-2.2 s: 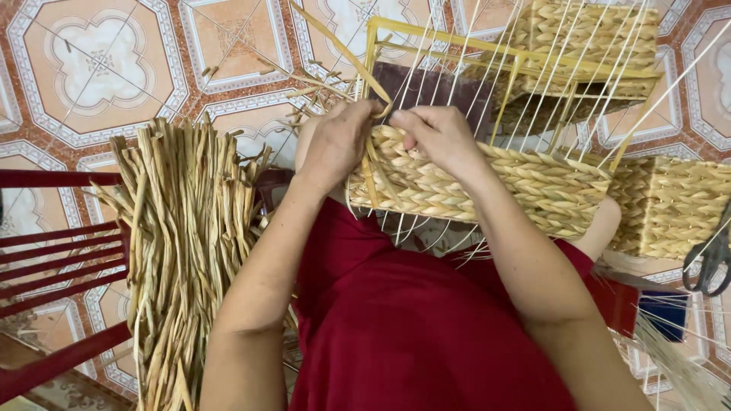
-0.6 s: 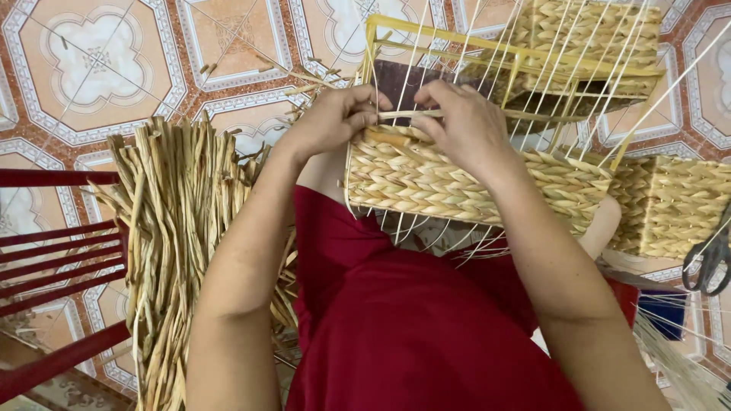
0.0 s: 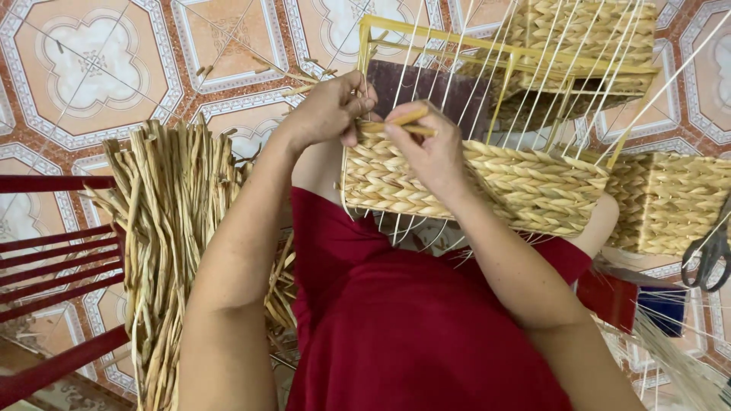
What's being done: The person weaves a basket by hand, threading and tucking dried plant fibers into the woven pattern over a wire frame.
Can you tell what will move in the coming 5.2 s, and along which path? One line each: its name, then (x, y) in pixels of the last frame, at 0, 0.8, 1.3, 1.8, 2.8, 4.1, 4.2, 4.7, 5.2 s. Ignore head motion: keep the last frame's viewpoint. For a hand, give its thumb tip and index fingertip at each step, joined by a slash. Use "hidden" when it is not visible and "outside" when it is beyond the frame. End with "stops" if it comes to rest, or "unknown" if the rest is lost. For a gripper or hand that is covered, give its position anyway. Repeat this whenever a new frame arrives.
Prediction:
dried fiber strand: (405, 128) (436, 202) (433, 175) (424, 168) (423, 152) (428, 141) (423, 142) (456, 182) (457, 174)
left hand: (371, 99)/(370, 103) (384, 111)/(389, 112) (394, 107)/(397, 110) (389, 106)/(392, 99) (403, 121)/(401, 122) (417, 123)/(412, 119) (413, 119)/(410, 116) (431, 131)/(433, 126) (382, 118)/(383, 98)
right hand: (385, 134)/(390, 124) (390, 124)/(392, 127) (425, 138)/(437, 136) (409, 170)/(420, 167) (464, 121)/(443, 120) (437, 126)/(436, 105) (422, 132)/(420, 119) (434, 143)/(443, 125) (456, 143)/(455, 139)

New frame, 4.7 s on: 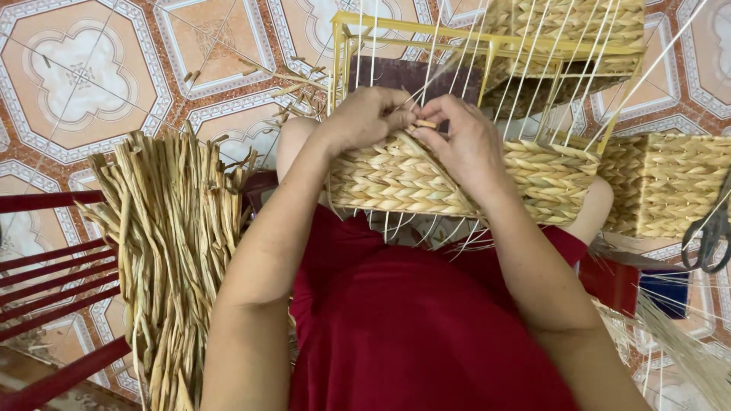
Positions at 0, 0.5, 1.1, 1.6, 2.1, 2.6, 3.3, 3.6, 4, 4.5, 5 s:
partly woven basket on yellow wire frame: (472, 146) (476, 141) (458, 140) (461, 139) (466, 141) (462, 142) (469, 141) stops
dried fiber strand: (440, 174) (443, 165) (437, 167) (437, 167) (437, 167) (437, 167) (437, 167) (437, 167) (437, 179) (427, 178) (430, 116)
long dried fiber strand: hidden hidden hidden (196, 234) (177, 226) (151, 233) (538, 195) (535, 186) (531, 173) (531, 171) (542, 178)
left hand: (414, 123)/(416, 118) (362, 113)/(361, 92) (207, 198)/(199, 199) (199, 193)/(187, 187) (177, 196)/(164, 179) (127, 174)/(101, 148) (365, 143)/(371, 127) (398, 118)/(397, 106) (387, 131)/(383, 129) (395, 117)/(389, 114) (417, 125)/(409, 127)
right hand: (417, 135)/(425, 116) (441, 133)/(440, 130) (482, 160)/(475, 151) (483, 159)/(477, 151) (484, 160)/(478, 151) (448, 166)/(443, 156) outside/(721, 183) (654, 173)/(640, 169) (415, 125)/(421, 123) (409, 132)/(422, 128) (441, 123)/(443, 115)

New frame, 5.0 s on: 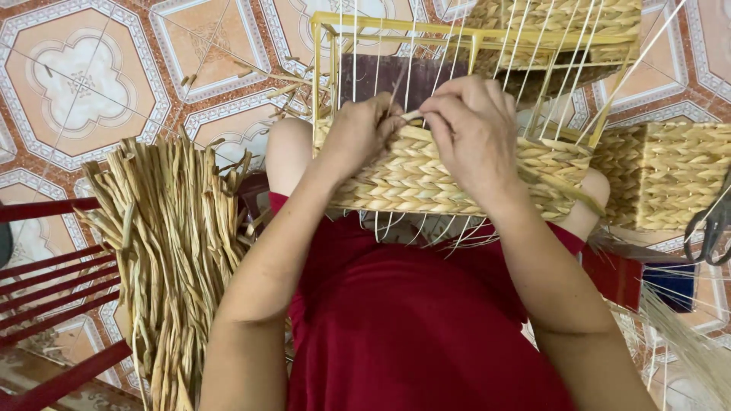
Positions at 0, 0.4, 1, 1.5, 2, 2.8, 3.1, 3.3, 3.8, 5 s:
dried fiber strand: (417, 114) (426, 60) (436, 130) hidden hidden hidden hidden hidden hidden hidden
long dried fiber strand: (531, 174) (504, 193) (493, 192) (529, 164) (557, 51) (517, 143) (508, 146) (528, 150) (532, 160) (505, 196)
left hand: (404, 124)/(397, 126) (391, 111)/(388, 112) (404, 100)/(407, 103) (405, 117)/(412, 97) (417, 123)/(409, 124) (431, 120)/(435, 119) (414, 94)/(414, 100) (407, 107)/(414, 93) (436, 118)/(430, 120) (222, 171)/(218, 163)
right hand: (427, 121)/(429, 113) (424, 103)/(422, 100) (453, 139)/(463, 136) (419, 140)/(427, 126) (442, 125)/(440, 110) (475, 141)/(481, 130) (480, 149)/(494, 147) (465, 176)/(459, 155) (452, 108)/(446, 94) (533, 202)/(547, 196)

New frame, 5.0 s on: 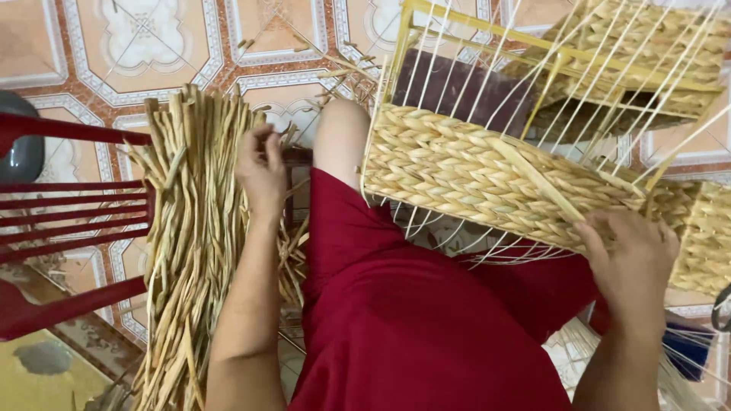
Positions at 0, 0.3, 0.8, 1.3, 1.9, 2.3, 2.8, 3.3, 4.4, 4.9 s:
partly woven basket on yellow wire frame: (516, 148) (506, 140) (506, 140) (506, 140) (506, 140) (506, 140) (506, 140) (506, 140) (507, 139) (497, 144)
long dried fiber strand: (565, 208) (504, 258) (532, 226) (532, 226) (532, 226) (532, 226) (532, 226) (532, 226) (532, 226) (536, 243)
pair of long dried fiber strands: hidden hidden hidden (211, 167) (248, 142) (271, 171) hidden hidden (629, 219) outside
left hand: (273, 136)/(270, 127) (216, 163)/(206, 159) (213, 146)/(210, 144) (217, 120)/(217, 119) (265, 95)/(269, 84) (281, 126)/(287, 123) (174, 145)/(172, 138) (221, 97)/(225, 93) (475, 154)/(481, 146) (484, 124)/(483, 116)
right hand: (578, 225)/(593, 221) (539, 330)/(522, 288) (555, 264)/(547, 232) (559, 252)/(552, 220) (434, 153)/(426, 136) (344, 119)/(338, 111) unknown

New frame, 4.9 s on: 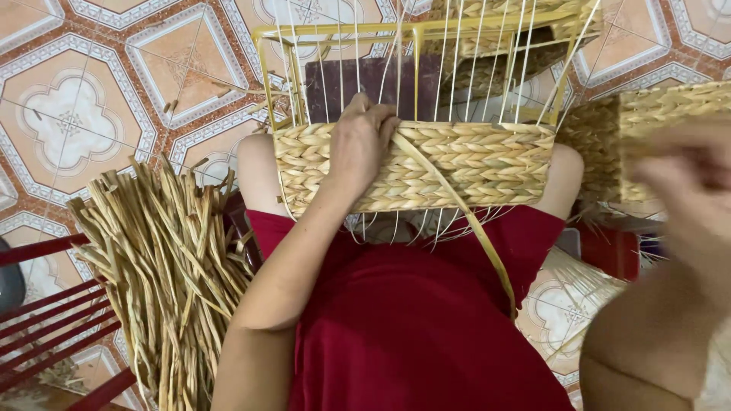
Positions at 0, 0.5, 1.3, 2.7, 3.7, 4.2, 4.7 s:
long dried fiber strand: (471, 217) (460, 216) (471, 166) (447, 167) (439, 164) stops
pair of long dried fiber strands: (634, 154) (521, 140) (533, 143) (501, 92) (464, 116) (461, 123) (549, 152)
left hand: (392, 118)/(389, 111) (388, 139)/(382, 138) (402, 127)/(401, 118) (405, 122)/(407, 124) (394, 112)/(395, 99) (385, 118)/(387, 102) (381, 115)/(385, 99)
right hand: (597, 164)/(596, 150) (403, 127)/(402, 119) (438, 139)/(442, 136) (427, 98)/(422, 77) (476, 131)/(467, 130) (500, 149)/(495, 154) (611, 159)/(602, 156)

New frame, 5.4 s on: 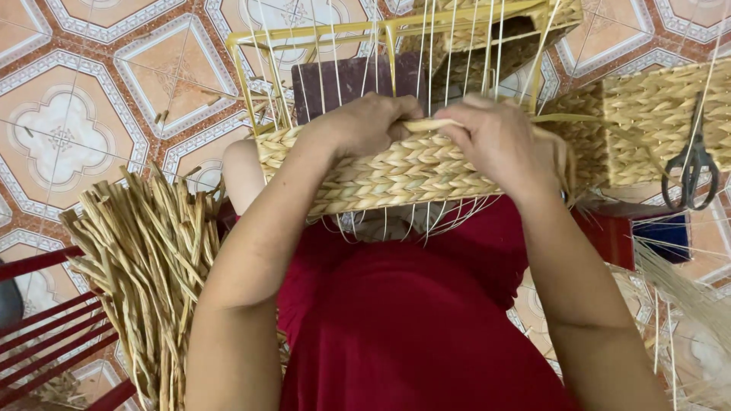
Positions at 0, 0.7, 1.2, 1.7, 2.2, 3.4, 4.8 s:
pair of long dried fiber strands: (548, 123) (528, 58) (516, 107) (494, 121) (556, 101) (487, 128) (523, 95)
left hand: (406, 137)/(415, 125) (406, 124)/(398, 126) (410, 117)/(412, 114) (410, 108)/(415, 106) (431, 114)/(425, 117) (425, 100)/(429, 106) (438, 109)/(440, 110)
right hand: (437, 136)/(437, 124) (428, 76)/(433, 75) (462, 120)/(464, 106) (450, 142)/(461, 127) (453, 113)/(456, 104) (494, 128)/(507, 120) (481, 64)/(480, 71)

